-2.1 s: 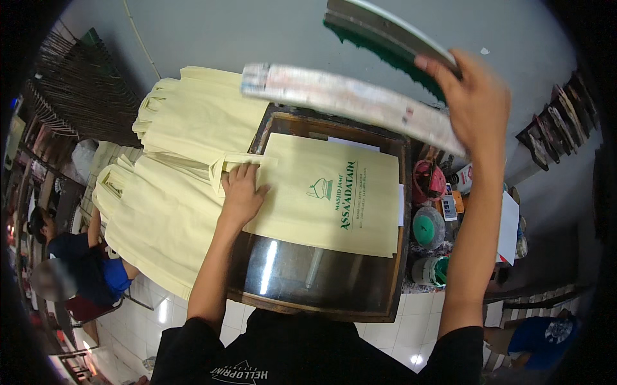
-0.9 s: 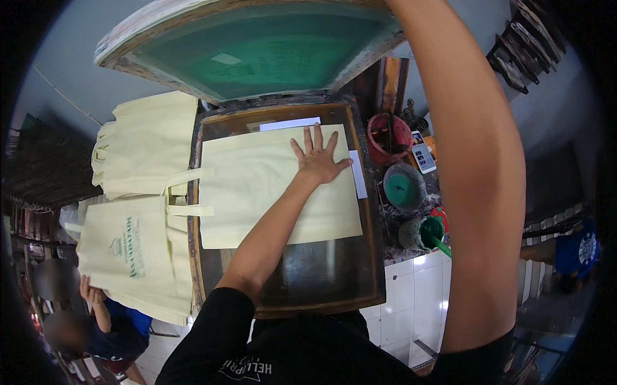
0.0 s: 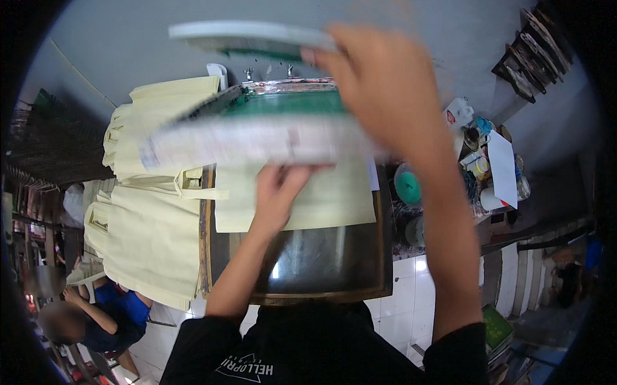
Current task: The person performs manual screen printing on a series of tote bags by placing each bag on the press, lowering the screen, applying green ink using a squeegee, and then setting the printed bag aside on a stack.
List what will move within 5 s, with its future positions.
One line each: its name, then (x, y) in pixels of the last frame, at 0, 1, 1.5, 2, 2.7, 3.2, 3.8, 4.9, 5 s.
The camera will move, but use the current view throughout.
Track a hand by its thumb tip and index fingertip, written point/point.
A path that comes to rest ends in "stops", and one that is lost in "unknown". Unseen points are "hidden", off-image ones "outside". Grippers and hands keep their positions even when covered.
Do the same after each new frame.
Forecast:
screen printing frame with green mesh: (275, 120) (298, 172) (297, 171) (294, 171) (294, 171) (272, 150) (297, 42) (319, 30) (321, 30)
metal-handled squeegee: (265, 40) (287, 204) (282, 100) (284, 127) (292, 234) (267, 135) outside outside outside
pale yellow tote bag: (294, 193) (294, 193) (294, 193) (294, 193) (294, 193) (294, 193) (266, 167) (82, 281) (82, 281)
left hand: (308, 174)/(308, 149) (295, 263)/(299, 270) (286, 265)/(300, 263) (266, 128)/(262, 124) (272, 251)/(261, 225) (219, 219)/(145, 171) (202, 172)/(191, 166) (154, 133)/(151, 129) (145, 126)/(143, 123)
right hand: (315, 69)/(329, 56) (305, 207)/(318, 201) (295, 102)/(306, 96) (293, 132)/(314, 124) (311, 240)/(324, 230) (329, 151)/(335, 132) outside outside outside

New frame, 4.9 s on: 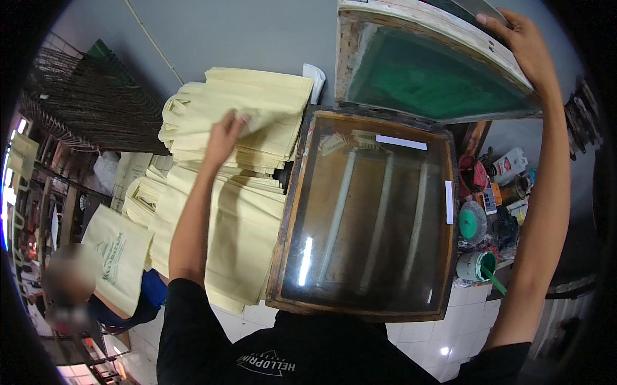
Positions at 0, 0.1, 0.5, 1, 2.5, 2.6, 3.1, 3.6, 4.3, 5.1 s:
screen printing frame with green mesh: (429, 65) (433, 67) (422, 72) (419, 75) (433, 82) (417, 92) (385, 191) (382, 190) (388, 192) (388, 192)
metal-handled squeegee: (472, 10) (475, 13) hidden hidden hidden hidden (381, 232) (380, 227) (379, 129) (383, 208)
pale yellow tote bag: (246, 108) (249, 98) (320, 196) (356, 198) (352, 195) (351, 197) (290, 184) stops
left hand: (243, 119)/(236, 113) (238, 108)/(230, 105) (378, 257)/(382, 245) (428, 210)/(422, 191) (440, 185)/(422, 150) (443, 172)/(422, 139) (365, 273)/(366, 277) (361, 279)/(363, 280) (373, 146)/(369, 131) (363, 208)/(355, 201)
right hand: (480, 20)/(484, 22) (482, 20)/(487, 24) (472, 18)/(482, 21) (472, 26)/(478, 21) (481, 34)/(481, 33) (472, 55)/(475, 60) (400, 238)/(410, 235) (397, 230)/(409, 227) (390, 141)/(407, 134) (391, 219)/(415, 211)

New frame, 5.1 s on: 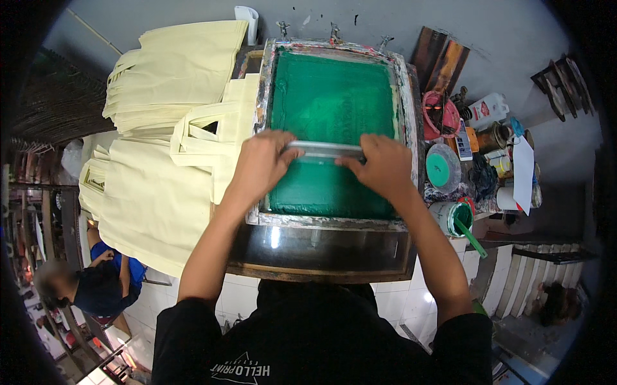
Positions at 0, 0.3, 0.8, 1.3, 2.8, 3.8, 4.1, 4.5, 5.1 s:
screen printing frame with green mesh: (334, 133) (334, 133) (328, 110) outside outside (335, 132) stops
metal-handled squeegee: (326, 150) (324, 200) (344, 93) hidden hidden (323, 200) (324, 114) (324, 55) (326, 97)
pale yellow tote bag: (231, 130) (231, 130) (231, 130) (317, 133) (111, 288) (111, 288) hidden hidden hidden
pale yellow tote bag: hidden hidden hidden (310, 199) (318, 138) (230, 134) stops
left hand: (299, 152)/(291, 144) (297, 217)/(286, 184) (248, 167)/(194, 128) (227, 135)/(217, 134) (401, 127)/(377, 88) (312, 230)/(316, 237) (310, 234)/(315, 239) (306, 238)/(324, 236) (301, 95)/(295, 88)
right hand: (338, 164)/(368, 153) (346, 209)/(362, 202) (427, 126)/(440, 102) unknown

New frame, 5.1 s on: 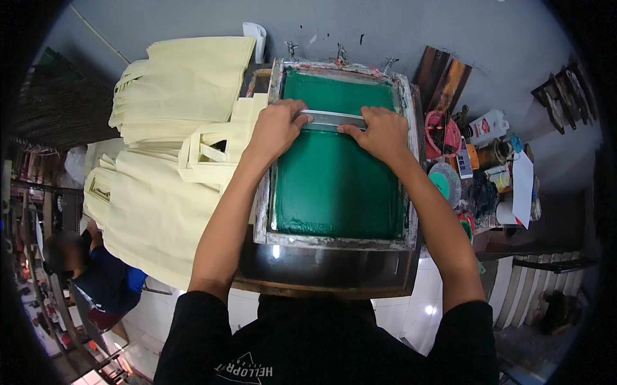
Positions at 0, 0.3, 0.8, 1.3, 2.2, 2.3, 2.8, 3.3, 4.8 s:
screen printing frame with green mesh: (339, 156) (339, 156) (338, 152) (321, 82) (361, 21) (354, 20) (359, 20) (361, 22) (339, 152)
metal-handled squeegee: (331, 120) (330, 171) (327, 222) (371, 11) hidden hidden hidden hidden (338, 200)
pale yellow tote bag: (233, 144) (233, 144) (233, 144) (328, 165) (179, 207) stops
pale yellow tote bag: hidden hidden hidden hidden (309, 159) (308, 161) (304, 161) (312, 159) (238, 157)
left hand: (307, 118)/(301, 111) (303, 170)/(297, 161) (290, 245)/(272, 204) (259, 174)/(230, 145) (346, 159)/(333, 128) (370, 146)/(365, 123) (369, 126)/(374, 117) (393, 143)/(385, 114) (320, 246)/(324, 247)
right hand: (339, 129)/(367, 122) (339, 180)/(368, 172) (358, 235)/(363, 226) (446, 27)/(462, 43) outside outside outside outside (372, 211)/(376, 200)

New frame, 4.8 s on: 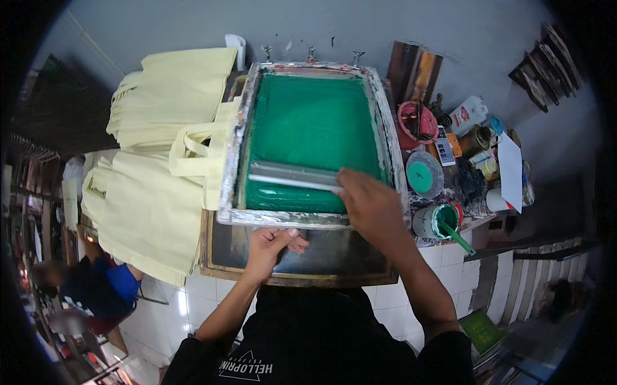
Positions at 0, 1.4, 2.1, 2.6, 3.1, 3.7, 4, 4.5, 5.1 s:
screen printing frame with green mesh: (311, 142) (312, 145) (312, 145) (312, 144) (277, 55) (310, 22) stops
metal-handled squeegee: (304, 178) (304, 84) (299, 163) (299, 210) outside hidden hidden hidden hidden
pale yellow tote bag: (214, 154) (214, 154) (214, 154) (214, 154) (289, 148) (221, 158) (145, 158) stops
pale yellow tote bag: hidden hidden hidden hidden hidden (330, 146) (330, 146) (307, 143) (308, 146)
left hand: (294, 228)/(300, 232) (291, 168)/(296, 163) (271, 165)/(268, 157) (263, 236)/(241, 194) (233, 165)/(210, 145) (145, 159)/(139, 158) (225, 134)/(219, 121) (319, 124)/(321, 117) (327, 120)/(329, 114)
right hand: (338, 187)/(341, 177) (312, 89)/(333, 84) (312, 172)/(335, 163) (333, 219)/(333, 208) outside/(375, 4) outside outside outside outside

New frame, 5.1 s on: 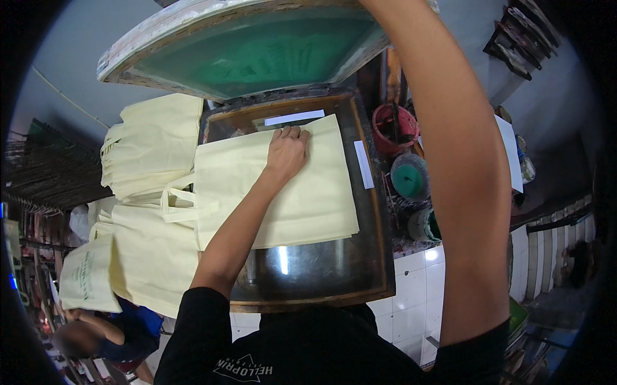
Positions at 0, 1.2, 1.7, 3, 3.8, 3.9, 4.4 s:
screen printing frame with green mesh: (255, 50) (253, 53) (280, 163) (292, 176) stops
metal-handled squeegee: hidden hidden (258, 192) (270, 106) (273, 166) (273, 182) (286, 240)
pale yellow tote bag: (277, 183) (285, 183) (179, 200) stops
left hand: (300, 144)/(302, 138) (358, 152)/(333, 120) (273, 249)/(285, 243) (283, 267)/(297, 259) (252, 170)/(249, 163) (252, 188)/(250, 181) (264, 269)/(231, 232)
right hand: outside outside (304, 200)/(305, 186) (282, 110)/(296, 98) (282, 171)/(307, 157) (284, 189)/(310, 175) (316, 243)/(317, 236)

